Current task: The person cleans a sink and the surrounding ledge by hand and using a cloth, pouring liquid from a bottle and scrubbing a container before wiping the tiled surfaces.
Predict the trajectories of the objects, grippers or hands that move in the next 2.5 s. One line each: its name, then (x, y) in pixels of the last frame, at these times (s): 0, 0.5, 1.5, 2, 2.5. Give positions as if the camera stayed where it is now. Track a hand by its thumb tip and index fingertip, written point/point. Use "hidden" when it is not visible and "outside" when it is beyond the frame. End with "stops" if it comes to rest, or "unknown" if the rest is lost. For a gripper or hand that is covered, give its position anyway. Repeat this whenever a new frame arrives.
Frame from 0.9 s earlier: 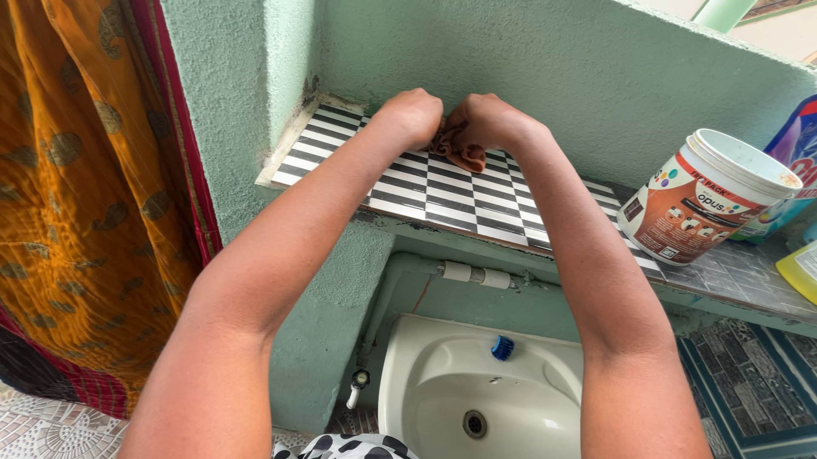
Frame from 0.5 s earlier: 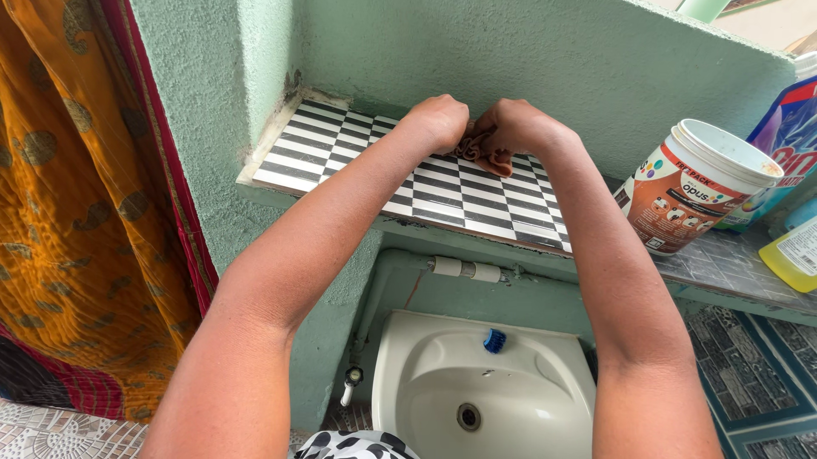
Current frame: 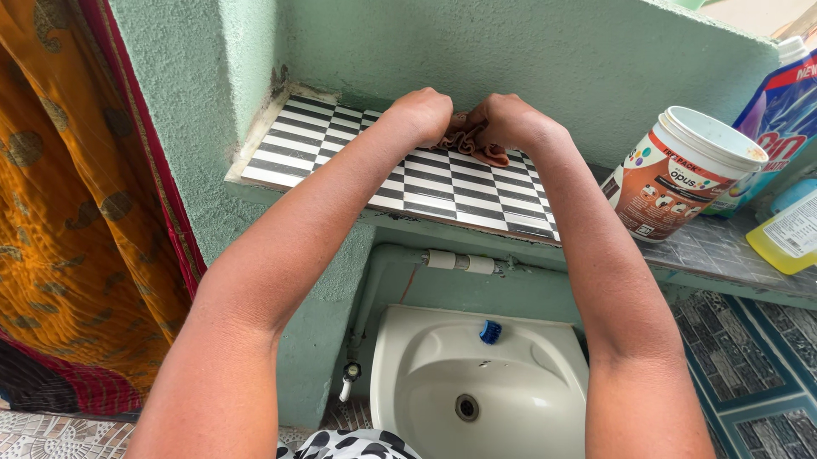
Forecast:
brown patterned cloth: (474, 143) (514, 154) (537, 183) (553, 183) (560, 172)
left hand: (429, 131)/(436, 126) (476, 144)/(483, 140) (506, 178)/(502, 173) (513, 177)/(520, 173) (530, 162)/(535, 160)
right hand: (485, 144)/(467, 128) (526, 155)/(510, 138) (553, 186)/(535, 173) (556, 174)/(553, 167) (568, 171)/(564, 164)

